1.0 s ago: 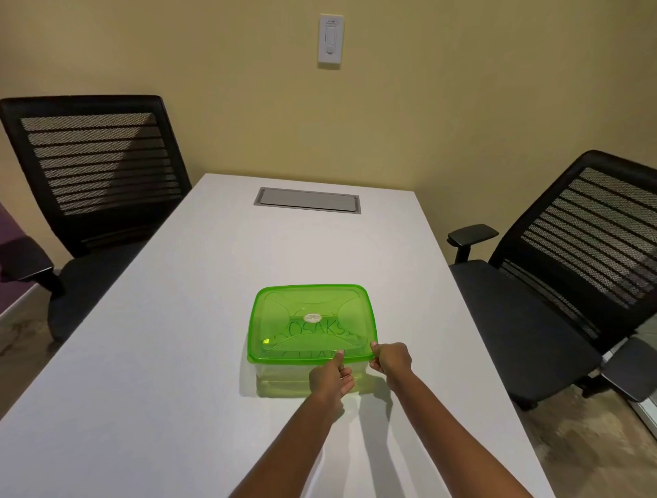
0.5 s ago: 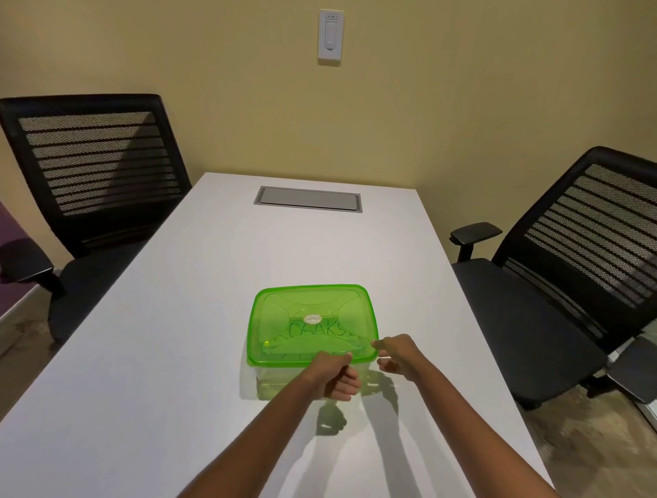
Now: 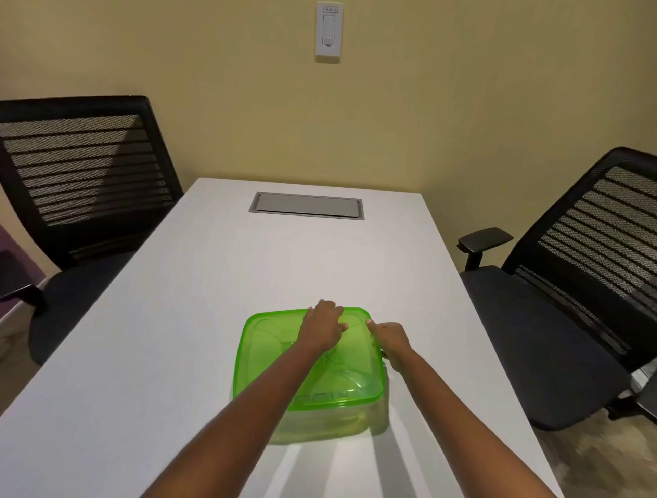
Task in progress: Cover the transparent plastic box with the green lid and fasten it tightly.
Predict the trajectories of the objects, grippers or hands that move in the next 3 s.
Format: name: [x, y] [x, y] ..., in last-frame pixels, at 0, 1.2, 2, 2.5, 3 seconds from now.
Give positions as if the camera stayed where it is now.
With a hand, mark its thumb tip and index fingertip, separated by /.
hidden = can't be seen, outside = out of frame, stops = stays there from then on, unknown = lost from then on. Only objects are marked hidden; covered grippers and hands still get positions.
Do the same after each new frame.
left hand: [346, 322]/[340, 306] [353, 311]/[344, 317] [244, 346]/[247, 360] [236, 351]/[237, 356] [304, 383]/[292, 348]
right hand: [365, 321]/[369, 337] [366, 316]/[367, 328] [375, 354]/[373, 363] [376, 361]/[384, 359] [326, 381]/[341, 351]

